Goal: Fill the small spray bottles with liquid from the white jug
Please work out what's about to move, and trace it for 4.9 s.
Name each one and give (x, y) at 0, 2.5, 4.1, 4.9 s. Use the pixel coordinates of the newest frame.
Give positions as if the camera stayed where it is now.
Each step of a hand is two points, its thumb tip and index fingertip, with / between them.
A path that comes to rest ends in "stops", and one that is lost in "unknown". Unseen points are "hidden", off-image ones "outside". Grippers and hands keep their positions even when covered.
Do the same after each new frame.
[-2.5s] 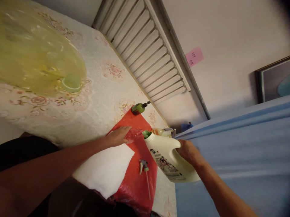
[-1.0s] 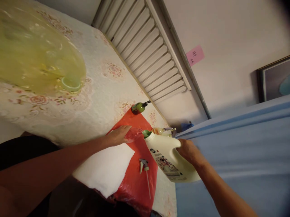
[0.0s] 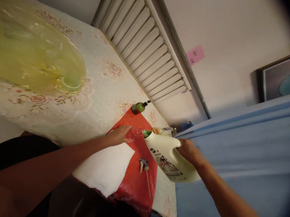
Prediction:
white detergent jug: (169, 157) hidden (157, 127) (157, 127)
grey spray nozzle with tube: (145, 165) (145, 165) (160, 130) (146, 131)

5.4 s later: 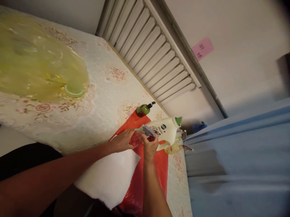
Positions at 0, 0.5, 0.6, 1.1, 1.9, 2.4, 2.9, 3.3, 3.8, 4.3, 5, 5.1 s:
grey spray nozzle with tube: (148, 132) (149, 132) (150, 132) (150, 132) (150, 130) (152, 133) (152, 133) (151, 133) (152, 133) (152, 132) (147, 128) (145, 122)
left hand: (132, 145)/(139, 133) (135, 145)/(138, 133) (135, 145)/(139, 133) (135, 145)/(139, 132) (135, 145)/(139, 132) (134, 145)/(138, 132) (134, 146)/(138, 133) (135, 145)/(138, 133) (133, 146)/(138, 133) (133, 146)/(138, 133) (134, 143)/(136, 130) (135, 141)/(136, 127)
right hand: (143, 133)/(150, 132) (145, 135)/(146, 132) (146, 135)/(146, 132) (146, 136)/(147, 131) (145, 136)/(146, 133) (144, 136)/(147, 132) (144, 136)/(147, 133) (144, 135)/(147, 134) (144, 136)/(146, 132) (143, 137)/(146, 132) (138, 167)/(140, 160) (141, 176)/(142, 167)

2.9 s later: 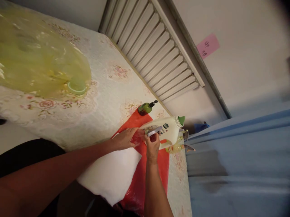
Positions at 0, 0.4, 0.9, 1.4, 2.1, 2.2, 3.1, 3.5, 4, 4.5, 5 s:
clear pink spray bottle: (138, 137) (138, 138) (138, 138) (138, 137) (137, 137) (138, 134) (158, 179) (157, 188) (158, 190) (162, 192) (161, 192)
grey spray nozzle with tube: (154, 131) (154, 132) (154, 131) (155, 131) (153, 129) (152, 124) (177, 168) (178, 183) (178, 184) (191, 200) (189, 197)
left hand: (136, 144)/(140, 131) (137, 143)/(140, 131) (134, 144)/(140, 131) (135, 144)/(140, 131) (136, 141)/(138, 128) (137, 139)/(138, 126) (149, 177)/(151, 157) (147, 186)/(152, 165) (143, 188)/(150, 164) (146, 183)/(151, 162) (146, 182)/(151, 163)
right hand: (146, 134)/(149, 132) (146, 134)/(149, 132) (146, 134)/(148, 130) (145, 135)/(148, 130) (140, 165)/(141, 158) (142, 174)/(143, 165) (156, 200)/(155, 188) (161, 202)/(160, 192) (169, 193)/(171, 181) (165, 181)/(164, 174) (163, 178)/(163, 174)

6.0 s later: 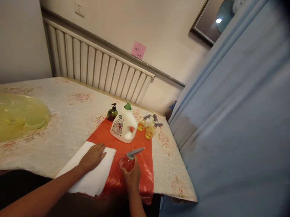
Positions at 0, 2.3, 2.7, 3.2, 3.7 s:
clear pink spray bottle: (127, 163) hidden (139, 132) stops
grey spray nozzle with tube: (135, 153) hidden (147, 124) stops
left hand: (105, 152)/(106, 147) (103, 153)/(106, 148) (102, 153)/(105, 150) (100, 152)/(104, 147) (99, 153)/(101, 153)

